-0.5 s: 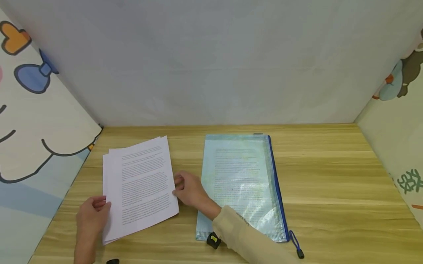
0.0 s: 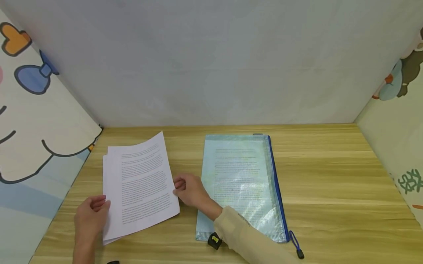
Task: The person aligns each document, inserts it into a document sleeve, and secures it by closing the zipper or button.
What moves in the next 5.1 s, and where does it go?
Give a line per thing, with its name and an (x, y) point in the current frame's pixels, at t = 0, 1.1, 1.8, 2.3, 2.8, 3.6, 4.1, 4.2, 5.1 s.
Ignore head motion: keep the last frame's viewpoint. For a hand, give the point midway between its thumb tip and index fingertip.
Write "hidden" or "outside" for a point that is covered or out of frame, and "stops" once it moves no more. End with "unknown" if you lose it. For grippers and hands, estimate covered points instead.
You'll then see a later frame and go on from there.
white printed document: (141, 183) (147, 184) (149, 178) (153, 172) (160, 167) (172, 158) (180, 153) (182, 152) (202, 145)
left hand: (109, 194) (115, 194) (117, 190) (120, 185) (127, 181) (142, 176) (150, 173) (152, 173) (169, 169)
right hand: (173, 184) (180, 183) (184, 179) (189, 175) (194, 170) (208, 166) (217, 165) (218, 164) (237, 165)

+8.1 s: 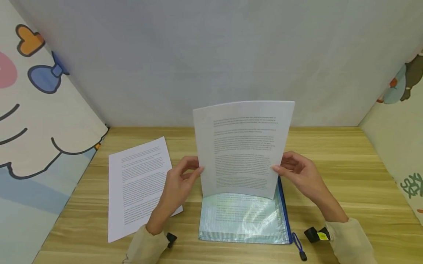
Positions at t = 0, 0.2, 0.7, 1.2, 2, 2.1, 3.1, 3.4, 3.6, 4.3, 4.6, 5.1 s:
white printed document: (242, 150) (242, 149) (246, 151) (251, 158) (263, 167) (264, 168) (282, 172) (287, 174) (295, 173) (318, 175) (324, 176) (335, 181)
left hand: (201, 164) (202, 162) (206, 161) (212, 163) (223, 169) (223, 170) (239, 172) (244, 173) (246, 173) (254, 176) (257, 178) (264, 182)
right hand: (268, 163) (269, 161) (275, 159) (278, 163) (287, 167) (288, 168) (306, 171) (313, 173) (318, 173) (341, 177) (348, 179) (358, 182)

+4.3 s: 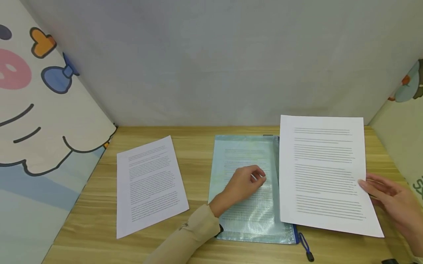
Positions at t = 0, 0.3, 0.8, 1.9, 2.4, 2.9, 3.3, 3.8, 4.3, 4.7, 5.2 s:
white printed document: (325, 175) (332, 176) (343, 181) (349, 188) (348, 185) (347, 181) (344, 176) (333, 176) (331, 174) (325, 172) (326, 173)
left hand: (260, 176) (264, 177) (270, 182) (277, 185) (272, 184) (272, 180) (270, 179) stops
right hand: (350, 177) (357, 179) (367, 182) (373, 187) unknown

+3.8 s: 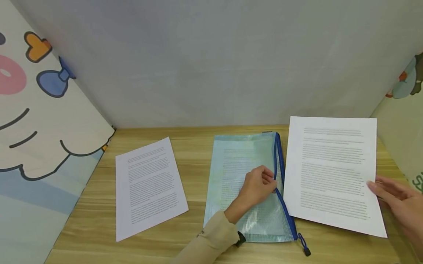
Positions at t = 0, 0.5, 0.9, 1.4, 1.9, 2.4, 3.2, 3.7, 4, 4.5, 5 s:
white printed document: (332, 175) (330, 172) (324, 171) (325, 171) (339, 169) (330, 176) (326, 183) (320, 182) (318, 181) (304, 180) (293, 179)
right hand: (359, 179) (356, 177) (351, 175) (351, 176) (365, 174) (356, 179) (354, 187) (348, 186) (343, 183) (330, 181) (319, 179)

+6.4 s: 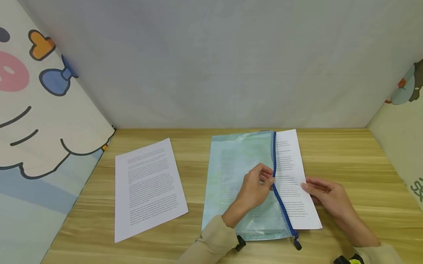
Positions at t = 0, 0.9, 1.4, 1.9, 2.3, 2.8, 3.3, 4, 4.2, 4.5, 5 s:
white printed document: (269, 183) (256, 184) (250, 184) (245, 185) (244, 184) (243, 185) stops
right hand: (296, 178) (282, 178) (276, 177) (271, 178) (270, 180) (269, 180) (273, 176) (281, 170) (281, 168) (278, 167) (274, 166)

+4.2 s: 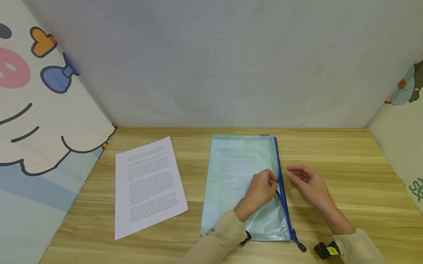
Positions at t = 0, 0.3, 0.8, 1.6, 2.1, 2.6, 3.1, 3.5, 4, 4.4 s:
left hand: (269, 180) (271, 181) (264, 175) (247, 173) (236, 171) (223, 171) (213, 170) (203, 171) (191, 171) (179, 173)
right hand: (280, 167) (278, 166) (274, 166) (262, 165) (253, 166) (242, 167) (231, 168) (225, 170) (216, 171) (207, 171)

